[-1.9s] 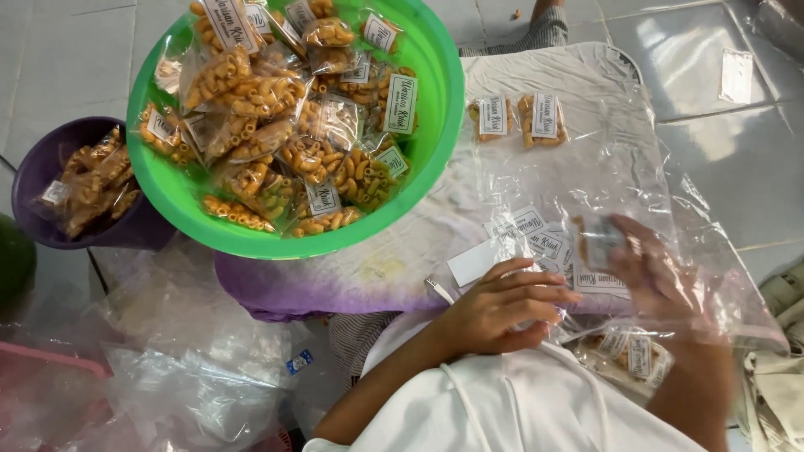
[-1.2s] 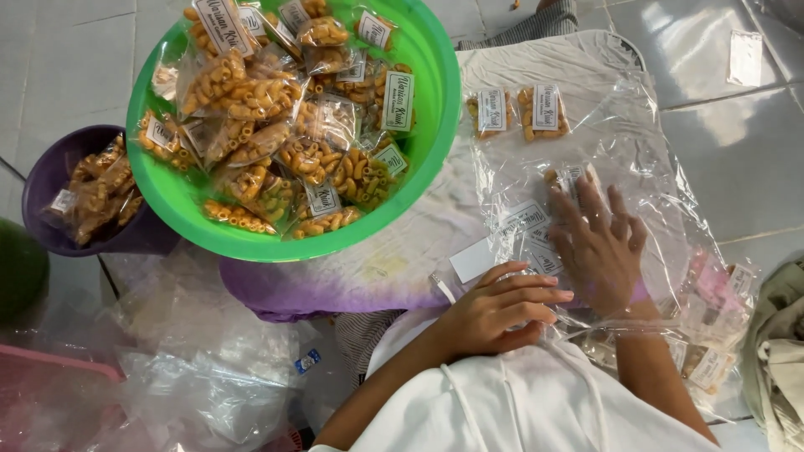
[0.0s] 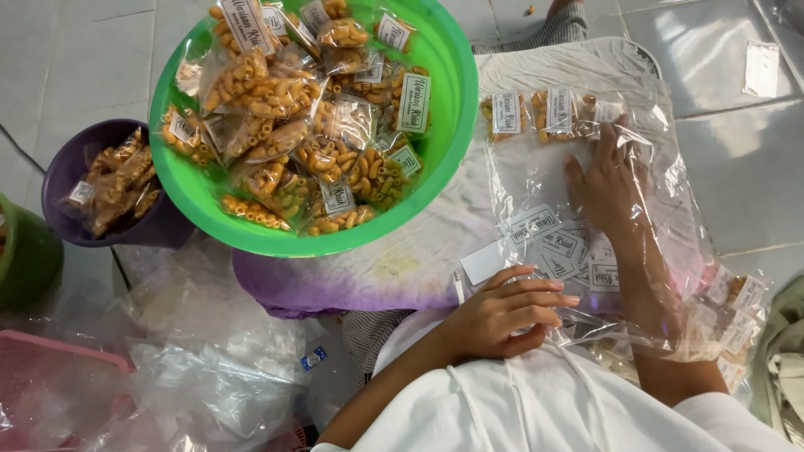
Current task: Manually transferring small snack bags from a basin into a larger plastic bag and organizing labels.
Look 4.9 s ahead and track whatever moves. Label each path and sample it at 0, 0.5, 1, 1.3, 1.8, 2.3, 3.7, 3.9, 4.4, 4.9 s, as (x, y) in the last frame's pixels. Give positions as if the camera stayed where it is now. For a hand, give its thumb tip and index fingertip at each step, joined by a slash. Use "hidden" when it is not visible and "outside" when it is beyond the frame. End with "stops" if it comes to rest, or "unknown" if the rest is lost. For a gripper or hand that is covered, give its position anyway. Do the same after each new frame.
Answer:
large clear plastic bag: (588, 213) (578, 190) (582, 194) (575, 188) (575, 188) (575, 188) (578, 192) (581, 191) (587, 191) (578, 189)
small labeled macaroni snack packet: (603, 116) (589, 88) (587, 92) stops
small labeled macaroni snack packet: (342, 34) (342, 34) (342, 34) (342, 34) (337, 30) (331, 25) (668, 431) (614, 392) (610, 196) (595, 110)
left hand: (549, 324)/(559, 325) (536, 298)/(544, 291) (535, 329)/(530, 304) (467, 295)/(467, 285) unknown
right hand: (575, 156)/(601, 131) (558, 131)/(587, 100) (560, 139)/(593, 101) (567, 265)/(572, 214) (720, 415)/(681, 396) (711, 396)/(665, 377) (701, 424)/(686, 404) (638, 386)/(594, 369) (601, 267)/(621, 220) (601, 125)/(599, 133)

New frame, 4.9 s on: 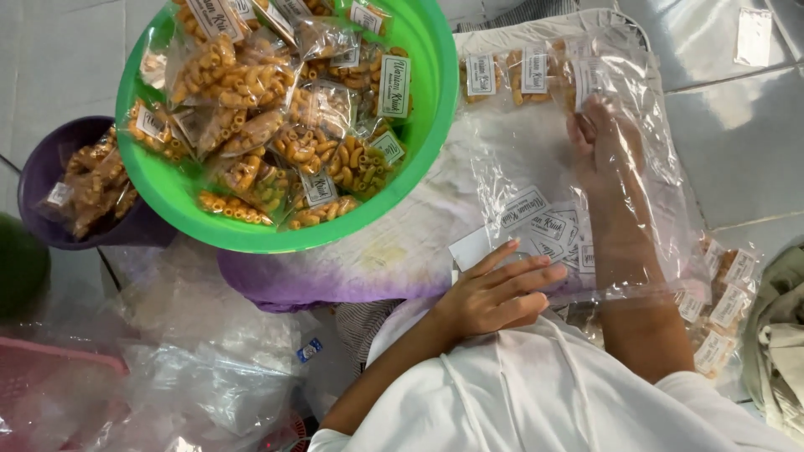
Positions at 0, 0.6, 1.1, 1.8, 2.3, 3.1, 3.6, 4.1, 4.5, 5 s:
large clear plastic bag: (572, 169) (572, 168) (577, 175) (575, 172) (550, 169) stops
small labeled macaroni snack packet: (588, 85) (610, 63) (614, 62) (598, 68) stops
small labeled macaroni snack packet: (367, 18) (367, 18) (367, 18) (367, 18) (425, 79) (564, 227) (576, 234) (656, 382) (628, 359) (634, 343)
left hand: (544, 298)/(538, 299) (550, 296)/(545, 295) (553, 306)/(548, 301) (549, 319)/(544, 293) (388, 60)/(387, 47) (502, 221)/(503, 181) (498, 259)/(499, 222) (543, 290)/(557, 279) (546, 270)/(559, 248) (543, 223)/(552, 202)
right hand: (595, 101)/(593, 109) (629, 112)/(619, 112) (558, 112)/(592, 67) (566, 175)/(589, 124) (774, 418)/(773, 410) (674, 334)/(631, 181) (591, 252)/(589, 214) (697, 381)/(685, 387) (674, 354)/(625, 347) (688, 342)/(644, 317)

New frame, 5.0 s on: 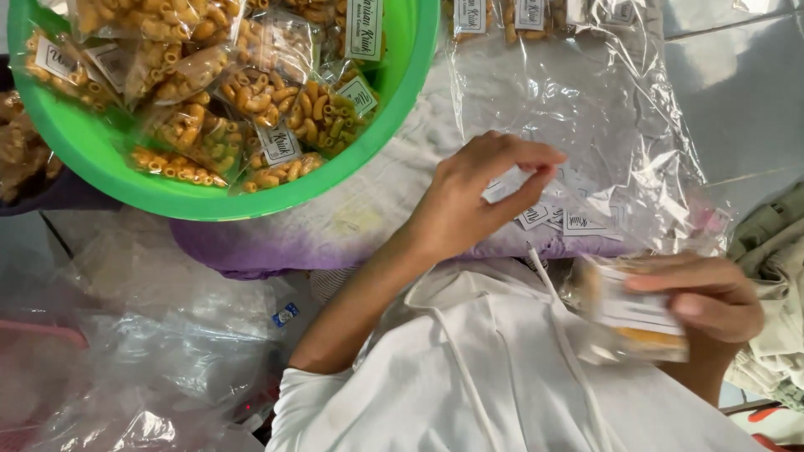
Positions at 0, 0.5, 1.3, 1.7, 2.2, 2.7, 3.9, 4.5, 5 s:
large clear plastic bag: (565, 119) (557, 115) (575, 128) (567, 130) (566, 124) (567, 102) (567, 102) (576, 127) (578, 118)
small labeled macaroni snack packet: (632, 311) (617, 228) (512, 119) (490, 75) (483, 67) (490, 76) stops
small labeled macaroni snack packet: (279, 48) (279, 48) (279, 48) (279, 48) (279, 48) hidden (538, 191) (689, 240) (598, 375)
left hand: (542, 182)/(556, 158) (533, 225)/(548, 208) (554, 266)/(564, 250) (549, 266)/(559, 250) (541, 270)/(559, 246) (338, 67)/(338, 32) (503, 243)/(498, 164) (509, 297)/(546, 238) (568, 229)/(576, 208)
right hand: (680, 307)/(638, 283) (658, 238)/(631, 223) (530, 136)/(552, 92) (500, 97)/(514, 81) (513, 93)/(518, 83) (614, 288)/(577, 272) (555, 220)/(563, 162) (689, 244)/(718, 184) (608, 333)/(582, 335)

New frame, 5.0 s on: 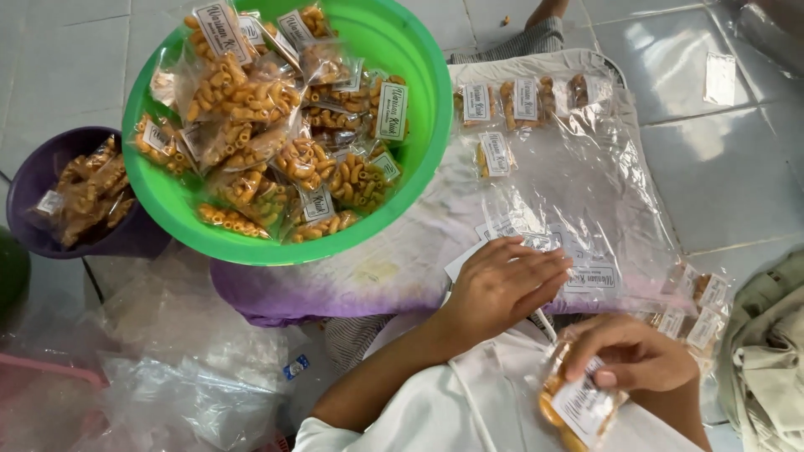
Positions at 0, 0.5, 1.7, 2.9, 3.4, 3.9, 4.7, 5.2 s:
small labeled macaroni snack packet: (582, 399) (585, 236) (531, 151) (518, 158) stops
small labeled macaroni snack packet: (389, 110) (389, 110) (389, 110) (449, 124) (534, 244) (670, 237) (586, 293) (559, 157)
left hand: (559, 281)/(564, 263) (547, 306)/(556, 285) (535, 323)/(547, 296) (429, 115)/(412, 104) (510, 276)/(510, 235) (509, 339)/(522, 294) (537, 268)/(533, 268) (531, 276)/(531, 277)
right hand: (602, 379)/(578, 380) (624, 249)/(606, 235) (578, 172)/(567, 156) (716, 343)/(701, 292) (561, 269)/(564, 221) (679, 279)/(683, 217) (637, 300)/(607, 270) (578, 175)/(595, 154)

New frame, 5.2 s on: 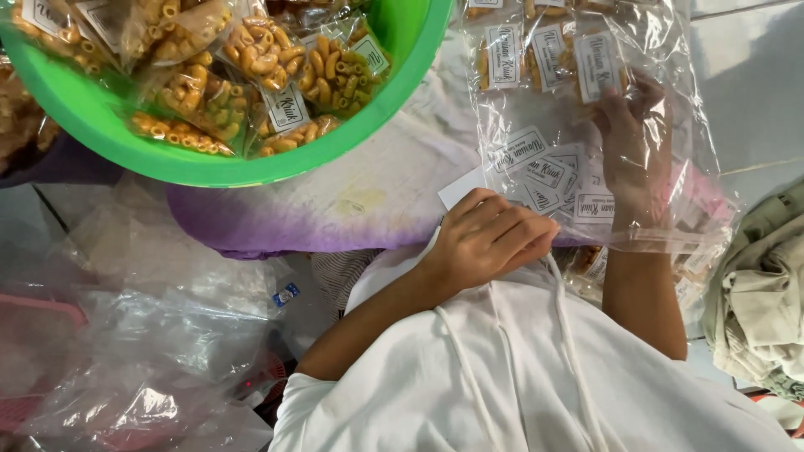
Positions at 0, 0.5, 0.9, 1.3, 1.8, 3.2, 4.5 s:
large clear plastic bag: (588, 113) (592, 83) (589, 109) (591, 115) (591, 115) (586, 104) (587, 105)
small labeled macaroni snack packet: (597, 67) (618, 24) (625, 57) (615, 48) stops
small labeled macaroni snack packet: outside outside outside outside hidden (662, 370) (639, 74)
left hand: (545, 219)/(547, 222) (549, 229)/(545, 233) (559, 302)/(551, 241) outside outside (543, 233)/(556, 217) (544, 238)/(558, 216)
right hand: (609, 95)/(633, 68) (625, 75)/(634, 60) (574, 120)/(614, 70) (652, 304)/(600, 265) (711, 375)/(650, 338) (661, 347)/(640, 323) (635, 104)/(668, 89)

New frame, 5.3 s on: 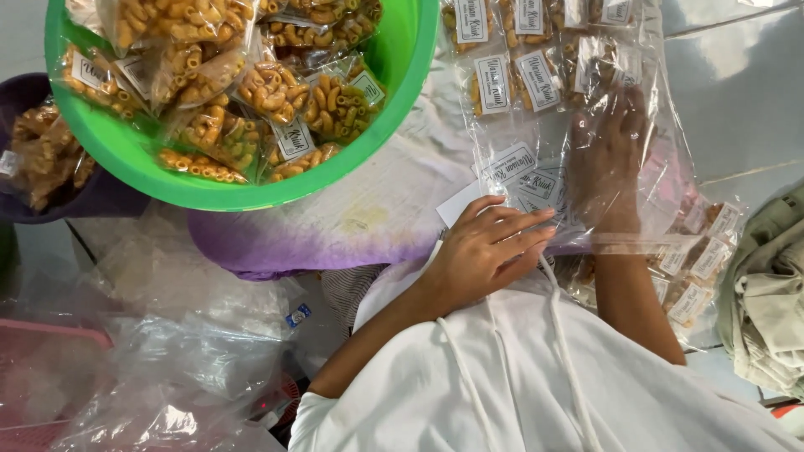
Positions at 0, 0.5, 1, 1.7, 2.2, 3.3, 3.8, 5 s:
small labeled macaroni snack packet: (624, 68) (619, 53) (607, 62) stops
small labeled macaroni snack packet: (337, 107) (337, 107) (333, 99) (461, 210) (514, 188) (607, 327) (584, 211) (505, 132)
left hand: (537, 250)/(548, 232) (535, 273)/(541, 228) (322, 93)/(324, 43) (425, 230)/(404, 166) (453, 241)/(425, 151) (546, 217)/(543, 210) (528, 219)/(534, 205) (521, 242)/(516, 256)
right hand: (581, 116)/(618, 80) (569, 118)/(605, 83) (616, 316)/(571, 266) (623, 227)/(575, 183) (516, 212)/(530, 182) (637, 314)/(600, 297) (637, 210)/(620, 198) (522, 151)/(531, 130)

